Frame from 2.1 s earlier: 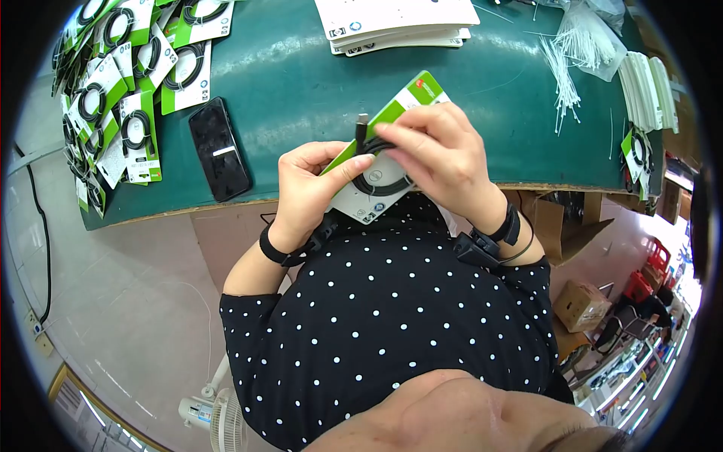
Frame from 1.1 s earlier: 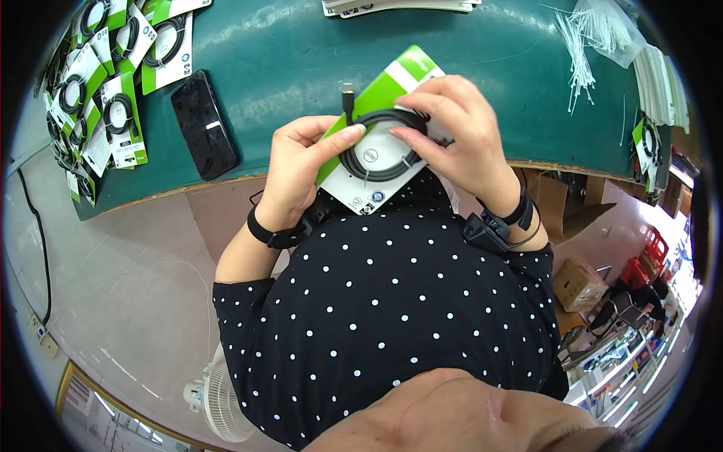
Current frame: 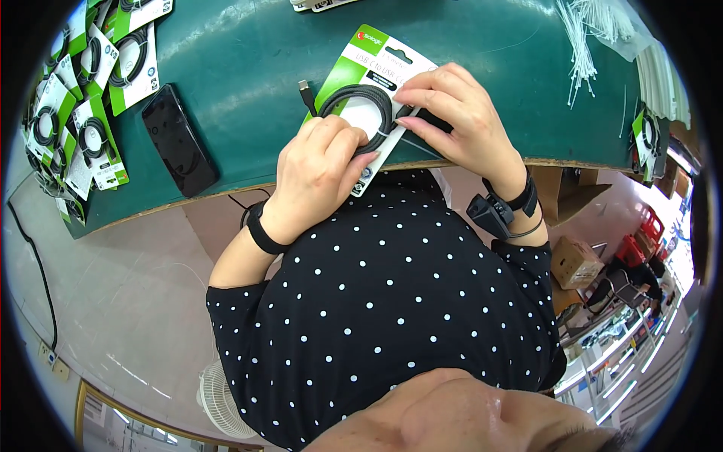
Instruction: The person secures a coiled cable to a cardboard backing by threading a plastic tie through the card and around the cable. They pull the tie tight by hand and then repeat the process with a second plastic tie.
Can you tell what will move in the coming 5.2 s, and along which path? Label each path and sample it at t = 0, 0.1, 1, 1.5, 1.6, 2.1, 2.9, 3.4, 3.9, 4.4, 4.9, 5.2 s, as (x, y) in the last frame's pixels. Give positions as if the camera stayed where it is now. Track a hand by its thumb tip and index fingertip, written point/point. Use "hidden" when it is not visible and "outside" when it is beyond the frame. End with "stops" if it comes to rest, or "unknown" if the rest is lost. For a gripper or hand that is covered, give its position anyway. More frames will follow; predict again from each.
green and white backing card: (364, 108) (365, 109) (363, 103) (363, 106) (364, 105) (363, 104) (365, 111) (359, 109) (365, 109) (366, 107) (369, 122) (364, 128)
coiled black USB cable: (357, 116) (359, 118) (355, 118) (358, 118) (358, 118) (360, 115) (359, 119) (357, 119) (361, 122) (362, 120) (367, 127) (368, 134)
left hand: (368, 155)/(361, 143) (370, 154)/(364, 141) (381, 150)/(373, 135) (381, 152)/(372, 139) (382, 150)/(372, 138) (386, 144)/(376, 129) (387, 149)/(377, 137) (392, 150)/(385, 133) (394, 152)/(387, 133) (392, 148)/(390, 130) (374, 152)/(365, 134) (347, 136)/(332, 128)
right hand: (405, 120)/(402, 100) (396, 112)/(394, 93) (381, 112)/(392, 104) (383, 105)/(392, 97) (383, 106)/(392, 99) (396, 110)/(400, 103) (406, 122)/(404, 107) (375, 112)/(376, 101) (392, 114)/(400, 106) (393, 117)/(399, 112) (373, 105)/(368, 94) (377, 109)/(371, 98)

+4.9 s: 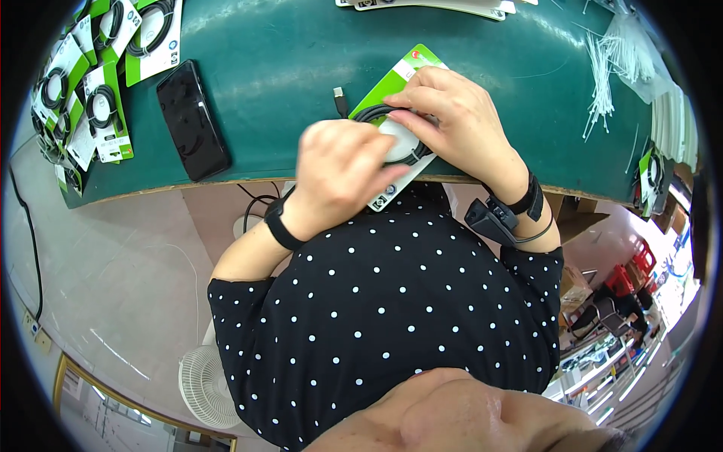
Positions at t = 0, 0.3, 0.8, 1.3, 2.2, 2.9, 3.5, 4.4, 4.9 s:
green and white backing card: (393, 129) (388, 134) (400, 143) (406, 148) (412, 159) (424, 172) (422, 185) (424, 191) (426, 189)
coiled black USB cable: (391, 133) (391, 140) (403, 148) (411, 152) (421, 161) (429, 177) (434, 186) (434, 194) (436, 192)
left hand: (394, 160)/(389, 141) (368, 140)/(356, 130) (378, 136)/(375, 126) (386, 141)/(383, 122) (393, 152)/(386, 125) (417, 182)/(414, 143) (409, 175)/(414, 145) stops
right hand: (400, 112)/(396, 100) (403, 116)/(399, 105) (409, 125)/(406, 111) (417, 132)/(416, 115) (418, 142)/(409, 120) (431, 161)/(434, 144) (442, 165)/(448, 153) (433, 169)/(437, 155) (442, 158)/(438, 144)

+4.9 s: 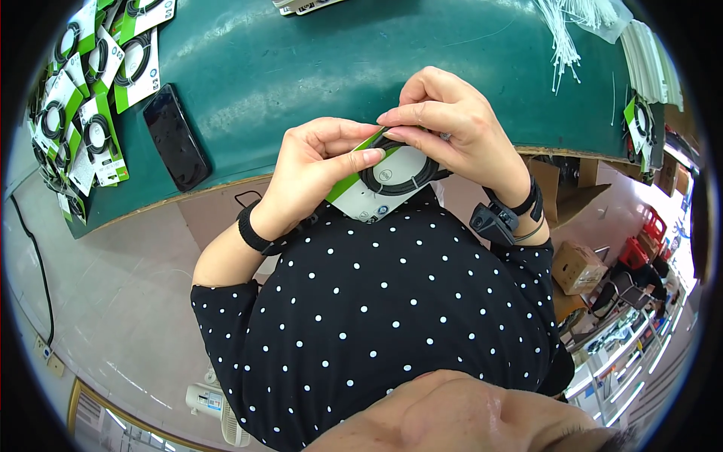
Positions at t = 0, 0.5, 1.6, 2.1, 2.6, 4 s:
green and white backing card: (389, 165) (389, 155) (374, 175) (348, 135) (332, 136) (383, 192)
coiled black USB cable: (399, 166) (396, 160) (388, 181) (338, 149) (322, 153) (384, 211)
white plastic zip tie: hidden hidden hidden hidden (549, 28) (425, 104)
left hand: (372, 155)/(377, 128) (367, 149)/(370, 125) (355, 169)/(359, 149) (294, 158)/(284, 139) (280, 155)/(271, 139) (339, 213)/(336, 200)
right hand: (398, 132)/(387, 116) (395, 143)/(404, 131) (396, 165)/(403, 159) (536, 15)/(538, 12) (552, 26)/(550, 25) (425, 89)/(424, 79)

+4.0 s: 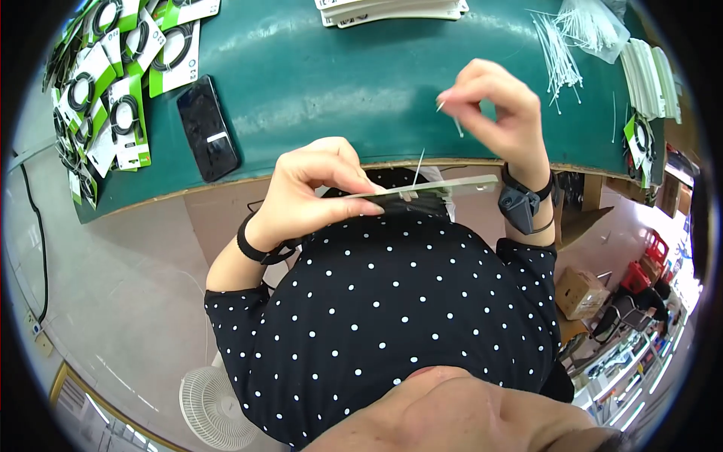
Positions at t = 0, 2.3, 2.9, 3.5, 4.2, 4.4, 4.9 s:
green and white backing card: (409, 190) (415, 212) (417, 216) (411, 212) (409, 210) (412, 198) (405, 197)
coiled black USB cable: (409, 207) (414, 237) (412, 234) (405, 219) (404, 217) (403, 204) (389, 200)
white plastic zip tie: (450, 113) (405, 190) (407, 203) (404, 206) (403, 204) (398, 193) (393, 197)
left hand: (367, 208)/(366, 193) (384, 229)/(380, 222) (384, 232)/(381, 219) (385, 228)/(380, 208) (386, 225)/(377, 206) (381, 207)/(376, 192) (372, 193)/(368, 177)
right hand: (450, 101)/(449, 91) (430, 203)/(414, 185) (431, 204)/(421, 195) (417, 207)/(415, 202) (413, 204)/(413, 198) (409, 196)/(408, 190) (399, 190)/(400, 186)

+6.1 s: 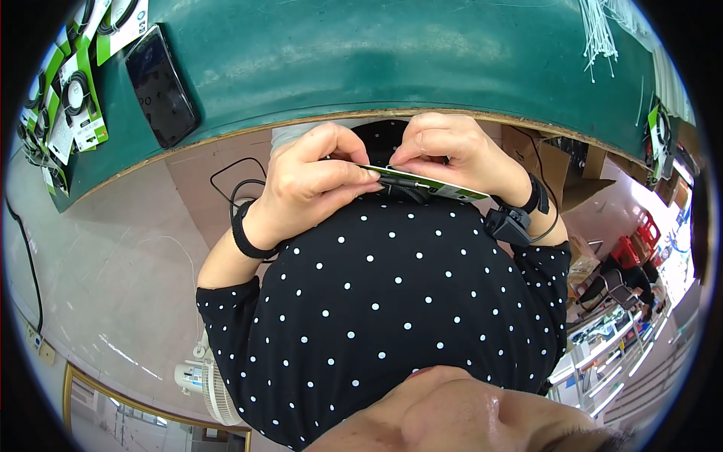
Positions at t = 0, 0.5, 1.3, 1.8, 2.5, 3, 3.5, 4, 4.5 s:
green and white backing card: (409, 179) (411, 183) (411, 183) (410, 181) (413, 182) (403, 176) (397, 151) (365, 60) (367, 45)
coiled black USB cable: (400, 188) (402, 190) (403, 190) (404, 190) (404, 189) (398, 184) (392, 161) (360, 68) (363, 50)
right hand: (405, 168)/(399, 160) (413, 169)/(403, 163) (414, 162)/(406, 159) (412, 168)/(398, 163) (412, 176)/(401, 171) (400, 169)/(395, 158) (388, 127)/(374, 108) (384, 63)/(363, 30) (368, 43)/(352, 13)

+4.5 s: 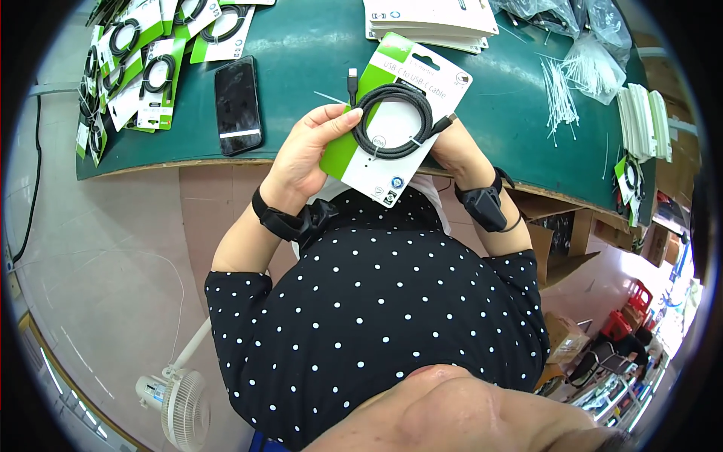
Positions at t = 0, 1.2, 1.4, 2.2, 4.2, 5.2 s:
green and white backing card: (394, 120) (394, 105) (396, 114) (394, 133) (398, 134) (381, 172)
coiled black USB cable: (392, 121) (385, 117) (403, 120) (405, 172) (392, 179) (395, 171)
white plastic zip tie: hidden hidden (374, 135) (393, 200) (377, 192) (370, 132)
left hand: (352, 113)/(352, 111) (369, 133)/(362, 115) (371, 136)/(363, 118) (366, 174)/(372, 163) (365, 173)/(372, 163) (366, 152)/(370, 149)
right hand: (394, 119)/(387, 97) (371, 135)/(367, 122) (382, 157)/(378, 146) (391, 203)/(383, 188) (396, 213)/(394, 208) (387, 142)/(385, 130)

